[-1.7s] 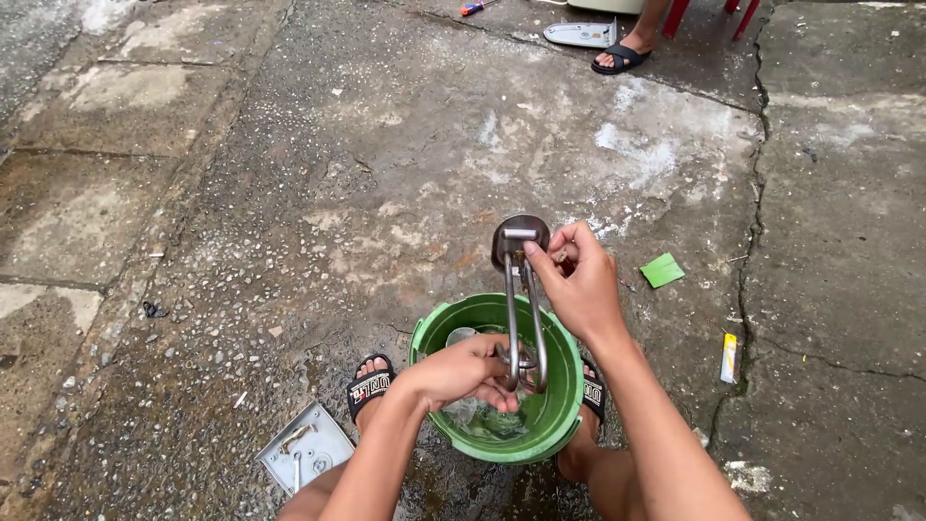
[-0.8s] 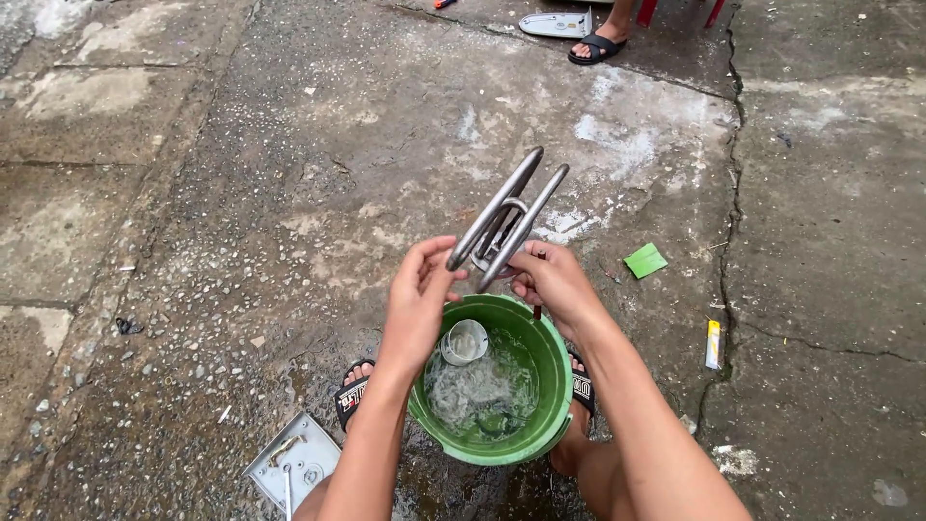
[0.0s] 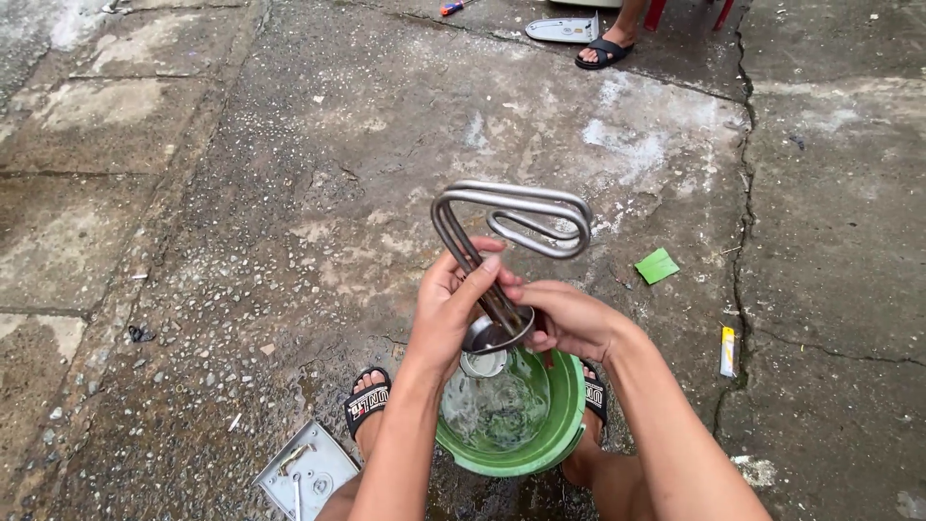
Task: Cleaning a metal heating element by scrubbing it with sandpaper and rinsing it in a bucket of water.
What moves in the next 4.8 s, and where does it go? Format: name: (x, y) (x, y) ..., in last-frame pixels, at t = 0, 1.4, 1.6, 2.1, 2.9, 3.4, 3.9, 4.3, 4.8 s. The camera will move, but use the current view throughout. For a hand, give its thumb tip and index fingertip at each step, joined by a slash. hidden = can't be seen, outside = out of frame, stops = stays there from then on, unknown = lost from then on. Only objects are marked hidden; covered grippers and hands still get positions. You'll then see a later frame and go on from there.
metal heating element: (485, 253) (460, 274) (457, 274) (458, 274) (452, 278) (457, 275) (453, 281) (456, 280) (447, 283)
folded red-brown sandpaper: (547, 355) (495, 314) (503, 314) (510, 312) (507, 330) (513, 313) (506, 328) (512, 321) (496, 334)
left hand: (490, 262)/(494, 245) (475, 252)/(456, 291) (474, 253)/(459, 292) (473, 256)/(461, 294) (468, 264)/(454, 295) (474, 262)/(459, 296) (470, 265)/(454, 296) (472, 260)/(456, 295) (471, 270)/(452, 301)
right hand: (507, 293)/(508, 308) (484, 325)/(478, 311) (491, 320)/(486, 307) (477, 320)/(480, 306) (482, 351)/(484, 338) (489, 322)/(502, 315) (475, 343)/(486, 332) (476, 331)/(489, 322) (469, 349)/(479, 336)

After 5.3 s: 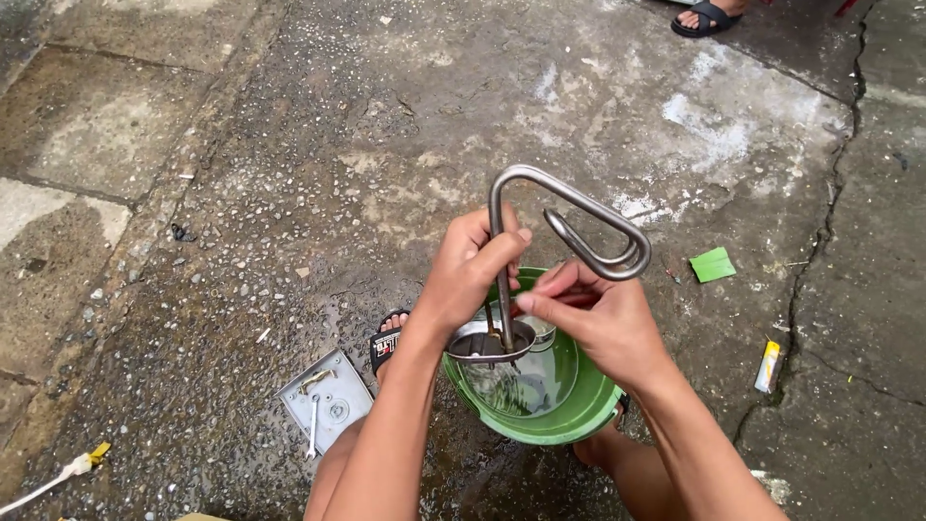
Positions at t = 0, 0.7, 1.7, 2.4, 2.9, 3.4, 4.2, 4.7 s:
metal heating element: (506, 243) (497, 253) (487, 260) (477, 253) (474, 257) (490, 263) (463, 265) (465, 245)
folded red-brown sandpaper: (557, 301) (557, 316) (540, 309) (505, 333) (499, 342) (508, 326) (580, 276) (648, 268)
left hand: (526, 234)/(516, 258) (509, 231)/(511, 263) (496, 185)/(530, 228) (491, 188)/(510, 244) (500, 192)/(519, 245) (507, 198)/(525, 246) (496, 219)/(503, 208) (391, 186)/(442, 185)
right hand: (523, 311)/(542, 302) (524, 325)/(538, 312) (522, 310)/(522, 301) (516, 326)/(517, 325) (514, 339)/(514, 340) (523, 318)/(521, 321) (599, 263)/(574, 260) (668, 250)/(628, 255)

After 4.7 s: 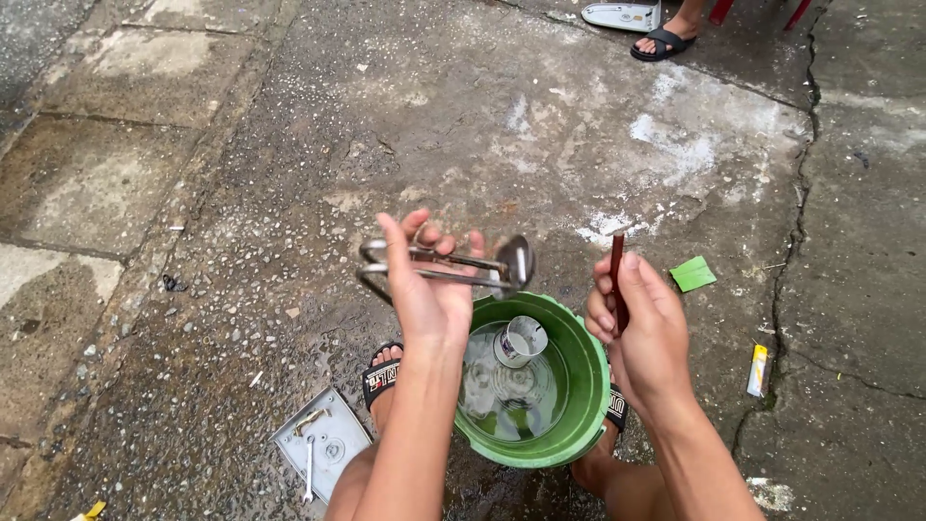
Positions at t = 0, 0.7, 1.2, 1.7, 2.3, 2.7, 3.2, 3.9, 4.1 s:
metal heating element: (446, 268) (523, 252) (546, 281) (504, 241) (535, 253) (546, 261) (552, 260) (544, 261) (542, 263)
folded red-brown sandpaper: (618, 275) (617, 228) (641, 230) (634, 233) (568, 253) (567, 261) (571, 267) (565, 253) (567, 250)
left hand: (371, 218)/(419, 213) (496, 226)/(504, 195) (548, 346)/(516, 265) (501, 275)/(501, 259) (517, 283)/(521, 266) (526, 289)/(531, 272) (520, 284)/(530, 270) (535, 285)/(530, 277) (536, 286)/(531, 278)
right hand: (634, 257)/(599, 265) (594, 222)/(581, 256) (606, 237)/(590, 233) (640, 242)/(609, 257) (585, 259)/(562, 242) (572, 263)/(561, 239) (578, 263)/(577, 256) (571, 260)/(569, 255) (570, 258)/(571, 250)

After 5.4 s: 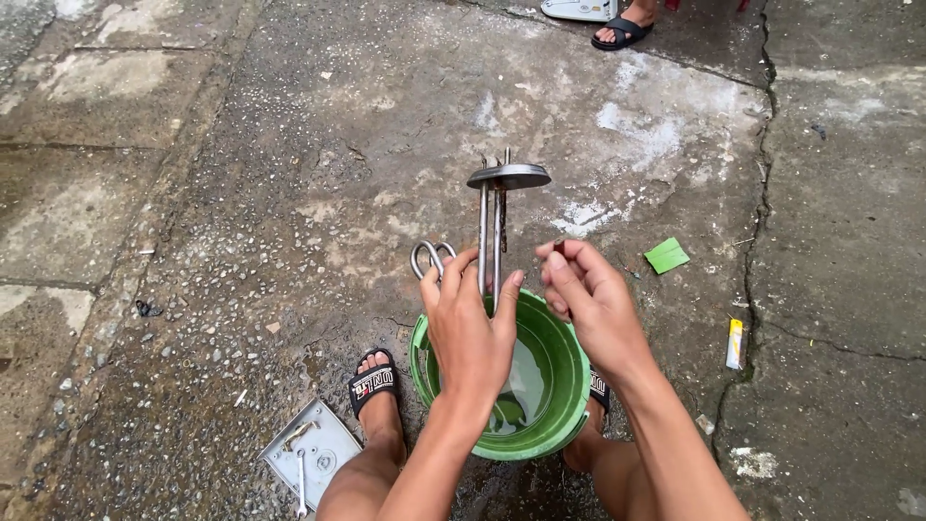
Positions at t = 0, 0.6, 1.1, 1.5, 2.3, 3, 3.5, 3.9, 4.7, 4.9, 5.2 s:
metal heating element: (489, 246) (537, 289) (476, 244) (512, 251) (516, 256) (514, 259) (512, 258) (509, 258) stops
folded red-brown sandpaper: (558, 247) (573, 277) (528, 273) (493, 270) (504, 267) (486, 279) (486, 275) (485, 277) (484, 270) (479, 278) (488, 264)
left hand: (519, 277)/(496, 290) (505, 296)/(444, 236) (415, 245)/(414, 278) (433, 262)/(443, 291) (438, 271)/(439, 296) (426, 277)/(433, 302) (424, 273)/(430, 300) (423, 275)/(426, 302) stops
right hand: (559, 257)/(540, 251) (547, 309)/(537, 276) (529, 305)/(506, 267) (497, 285)/(489, 259) (505, 282)/(508, 275) (488, 291)/(489, 286) (497, 287)/(492, 273) (497, 284)/(503, 283) (498, 284)/(502, 281) (494, 289)/(498, 285) (500, 281)/(501, 278)

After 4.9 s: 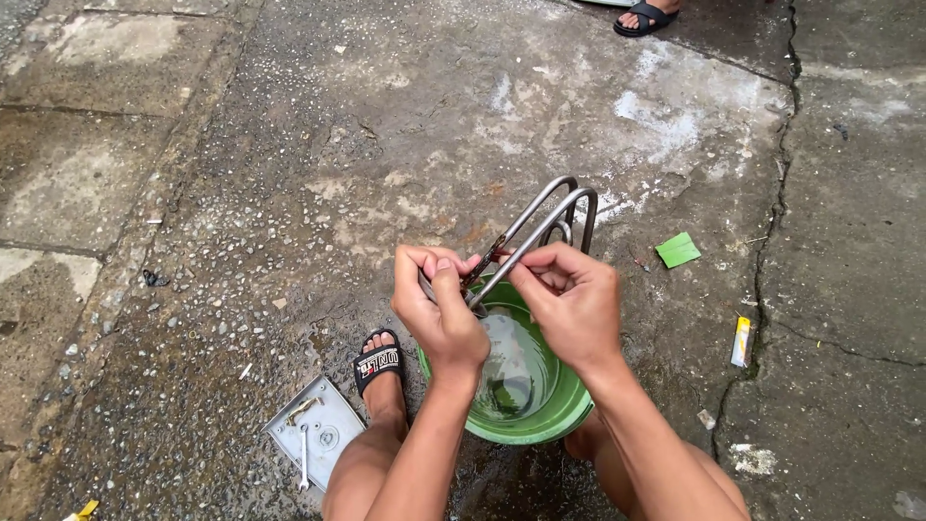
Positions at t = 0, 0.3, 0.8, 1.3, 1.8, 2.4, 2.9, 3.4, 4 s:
metal heating element: (528, 239) (532, 235) (527, 234) (522, 235) (526, 237) (524, 236) (493, 194) (504, 195) (488, 168)
folded red-brown sandpaper: (501, 256) (510, 242) (504, 241) (489, 255) (504, 242) (533, 247) (530, 235) (545, 242) (528, 249)
left hand: (443, 256)/(444, 284) (443, 254)/(446, 279) (440, 253)/(442, 281) (436, 253)/(438, 280) (442, 253)/(446, 277) (434, 244)/(443, 269) (434, 229)/(428, 247) (452, 222)/(443, 251) (464, 219)/(461, 217)
right hand: (516, 268)/(520, 264) (522, 261)/(523, 258) (521, 257)/(524, 255) (507, 272)/(508, 269) (520, 257)/(522, 253) (547, 255)/(542, 249) (542, 237)/(532, 225) (550, 224)/(541, 217) (461, 263)/(492, 228)

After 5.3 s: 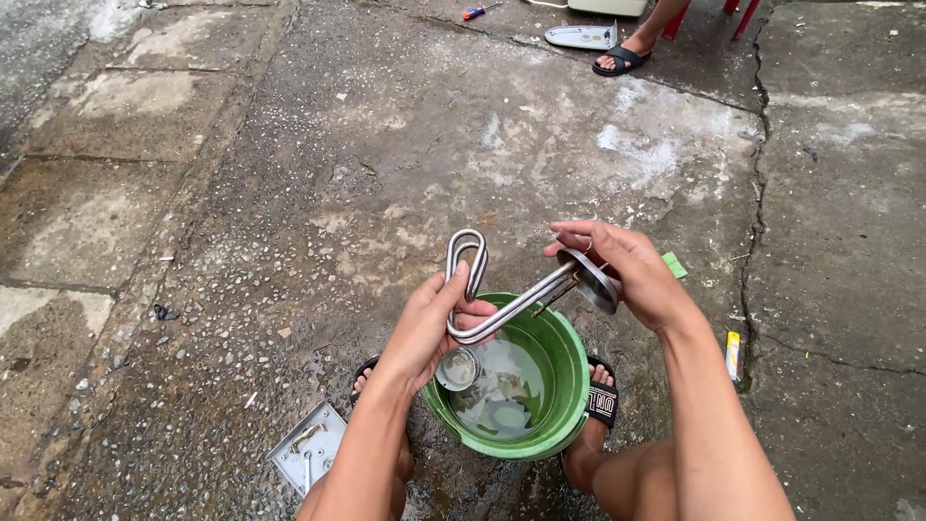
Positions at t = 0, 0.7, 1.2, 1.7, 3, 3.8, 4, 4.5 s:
metal heating element: (521, 297) (490, 246) (501, 257) (498, 261) (490, 253) (512, 252) (514, 252) (517, 262)
folded red-brown sandpaper: (579, 249) (541, 260) (525, 255) (521, 257) (518, 255) (529, 253) (532, 252) (536, 246)
left hand: (455, 267)/(466, 288) (406, 248)/(438, 247) (418, 246)/(444, 243) (413, 247)/(437, 247) (425, 272)/(433, 259) (452, 284)/(448, 263) (451, 279)/(452, 261) (448, 273)/(456, 259)
right hand: (595, 223)/(557, 224) (544, 268)/(537, 252) (533, 261)/(522, 245) (525, 260)/(531, 256) (516, 263)/(514, 250) (556, 222)/(509, 217) (546, 227)/(514, 223) (541, 235)/(528, 236)

